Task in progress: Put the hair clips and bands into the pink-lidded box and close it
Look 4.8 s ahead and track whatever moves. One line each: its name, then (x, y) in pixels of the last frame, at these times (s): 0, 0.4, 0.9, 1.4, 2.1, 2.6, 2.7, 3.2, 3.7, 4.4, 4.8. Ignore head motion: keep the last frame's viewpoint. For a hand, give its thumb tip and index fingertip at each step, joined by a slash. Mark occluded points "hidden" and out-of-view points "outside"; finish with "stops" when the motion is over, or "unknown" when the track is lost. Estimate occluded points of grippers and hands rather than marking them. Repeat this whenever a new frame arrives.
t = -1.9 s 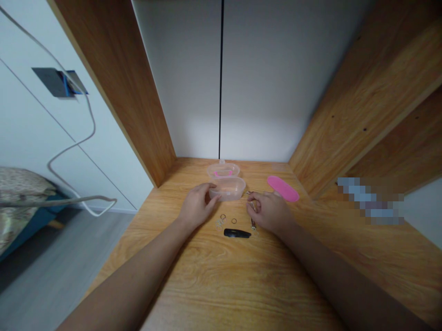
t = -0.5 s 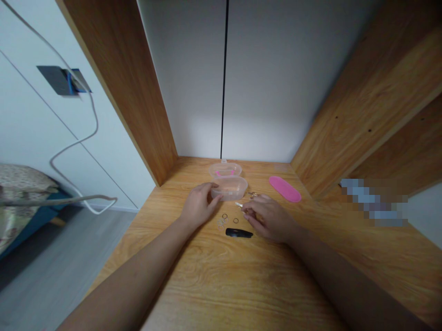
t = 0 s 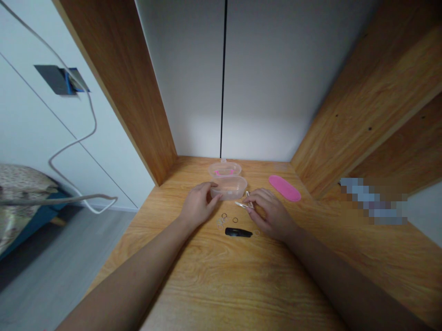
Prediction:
silver snap hair clip: (247, 198) (246, 197) (244, 200) (242, 203) (244, 204) (243, 204) stops
right hand: (250, 208)/(245, 205) (251, 202)/(248, 200) (250, 201)/(244, 202) (250, 204)/(240, 203) (245, 210)/(244, 202) (248, 209)/(242, 203) (248, 209)/(242, 203) (246, 209)/(241, 204) (244, 209)/(241, 204) (260, 196)/(253, 190) (240, 227)/(243, 225)

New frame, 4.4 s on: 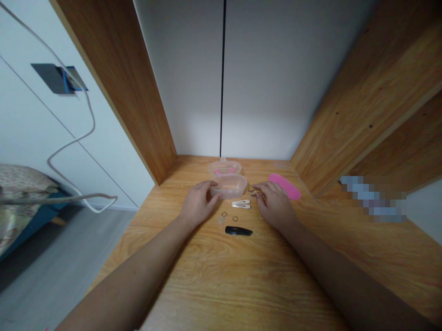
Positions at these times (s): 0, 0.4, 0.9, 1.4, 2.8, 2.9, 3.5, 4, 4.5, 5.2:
clear plastic box with pink-handled lid: (228, 180) (228, 180) (228, 180) (228, 180) (237, 184) (238, 184) (236, 184) (233, 183) (229, 181) (229, 181)
black hair clip: (238, 231) (238, 231) (238, 229) (236, 221) (242, 196) (241, 197) (240, 197) (236, 198) stops
left hand: (219, 194)/(217, 187) (220, 194)/(218, 186) (219, 194)/(217, 187) (219, 194)/(217, 186) (228, 203)/(226, 194) (229, 203)/(226, 194) (228, 203)/(226, 194) (225, 199)/(222, 191) (222, 196)/(220, 189) (222, 197)/(220, 189)
right hand: (260, 195)/(253, 189) (240, 225)/(243, 223) (242, 233)/(240, 229) (240, 225)/(237, 221) (251, 195)/(251, 195) (251, 195)/(251, 195) (248, 199)/(246, 198) (263, 191)/(256, 183) (258, 199)/(253, 190) (256, 197)/(253, 192)

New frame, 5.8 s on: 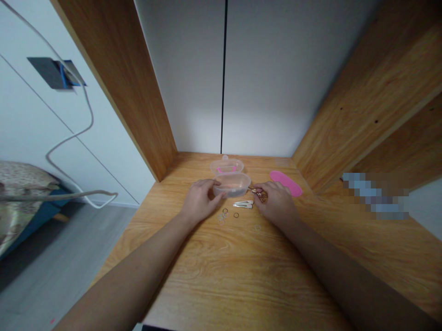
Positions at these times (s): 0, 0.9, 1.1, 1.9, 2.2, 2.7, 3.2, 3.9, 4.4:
clear plastic box with pink-handled lid: (230, 178) (230, 178) (230, 178) (241, 181) (242, 180) (241, 181) (230, 178) stops
ornate gold hair clip: (257, 191) (257, 189) (258, 186) (250, 189) (249, 192) (246, 197) (237, 191) stops
left hand: (223, 193)/(220, 186) (224, 193)/(220, 186) (223, 193)/(221, 186) (231, 202)/(229, 185) (231, 203)/(230, 187) (231, 202)/(229, 188) (223, 193)/(220, 184) stops
right hand: (257, 195)/(255, 189) (254, 192)/(252, 189) (257, 188)/(255, 185) (250, 193)/(249, 188) (247, 195)/(247, 190) (252, 193)/(248, 189) (251, 195)/(251, 199) (244, 207)/(244, 205) (243, 207)/(241, 202)

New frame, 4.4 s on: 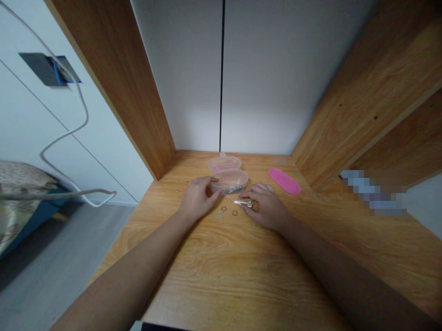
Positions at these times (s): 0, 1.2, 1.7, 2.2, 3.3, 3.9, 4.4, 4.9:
right hand: (242, 205)/(240, 200) (245, 201)/(239, 201) (249, 197)/(240, 198) (244, 197)/(238, 196) (246, 203)/(239, 199) stops

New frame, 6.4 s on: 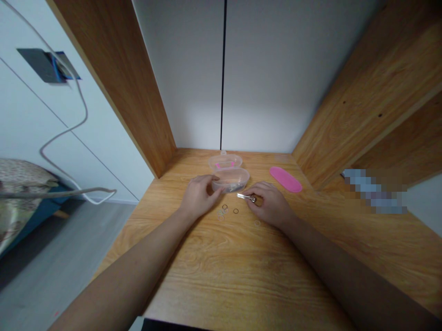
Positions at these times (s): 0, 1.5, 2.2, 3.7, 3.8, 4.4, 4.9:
clear plastic box with pink-handled lid: (229, 174) (238, 179) (240, 182) (235, 178) stops
ornate gold hair clip: (235, 187) (242, 194) (246, 195) hidden hidden hidden hidden
silver snap hair clip: (246, 198) (251, 186) (250, 187) (235, 185) stops
silver snap hair clip: (246, 196) (251, 184) (250, 185) (236, 183) stops
left hand: (223, 188)/(219, 181) (227, 196)/(226, 186) (229, 198)/(229, 189) (226, 193)/(224, 185) stops
right hand: (249, 199)/(244, 197) (254, 188)/(253, 185) (253, 189)/(253, 184) (264, 181)/(259, 193) (260, 183)/(256, 195) (257, 195)/(252, 202) (261, 197)/(250, 203)

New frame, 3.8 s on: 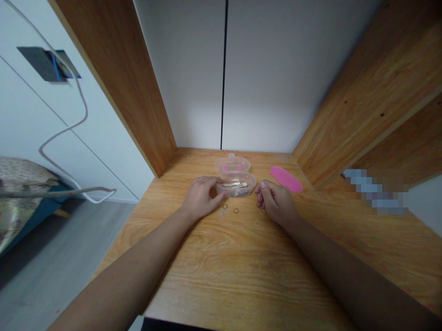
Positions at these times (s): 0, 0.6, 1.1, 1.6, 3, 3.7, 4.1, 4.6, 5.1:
right hand: (261, 183)/(257, 195) (258, 195)/(253, 202) (262, 196)/(251, 203) (259, 201)/(255, 210) (252, 206)/(246, 205) (255, 211)/(245, 208) (253, 209)/(244, 207) stops

